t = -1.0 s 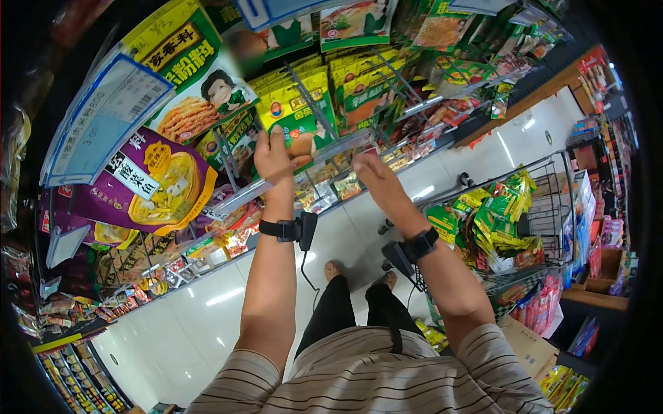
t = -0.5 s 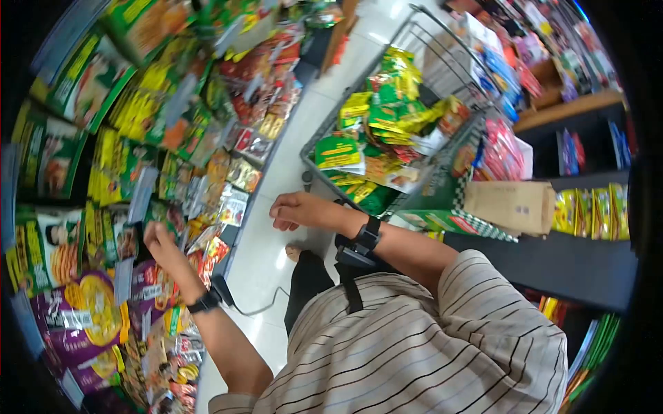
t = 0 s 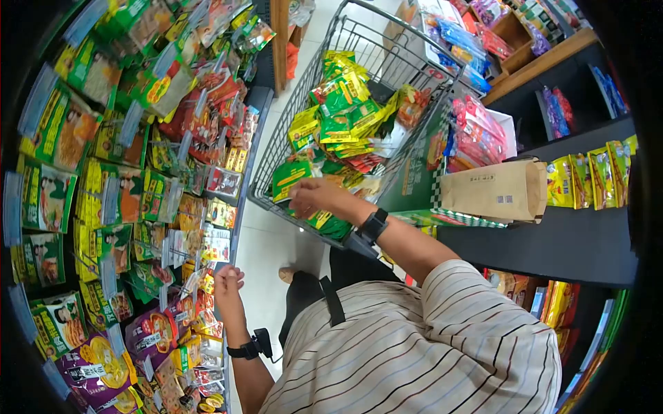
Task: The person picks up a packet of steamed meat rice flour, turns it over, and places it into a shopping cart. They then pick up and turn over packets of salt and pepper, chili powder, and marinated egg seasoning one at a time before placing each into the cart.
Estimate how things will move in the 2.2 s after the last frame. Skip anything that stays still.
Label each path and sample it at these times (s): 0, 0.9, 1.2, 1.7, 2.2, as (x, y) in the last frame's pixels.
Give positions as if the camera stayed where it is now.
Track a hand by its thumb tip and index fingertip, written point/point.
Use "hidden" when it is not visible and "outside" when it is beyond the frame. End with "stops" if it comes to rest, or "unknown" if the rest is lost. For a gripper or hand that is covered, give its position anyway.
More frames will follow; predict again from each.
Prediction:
left hand: (230, 272)/(232, 268) (304, 214)/(305, 219) (303, 206)/(304, 214) (307, 217)/(309, 223) (313, 220)/(315, 227)
right hand: (293, 192)/(291, 198) (380, 79)/(379, 83) (373, 112)/(371, 110) (368, 129)/(365, 121) (373, 125)/(369, 123)

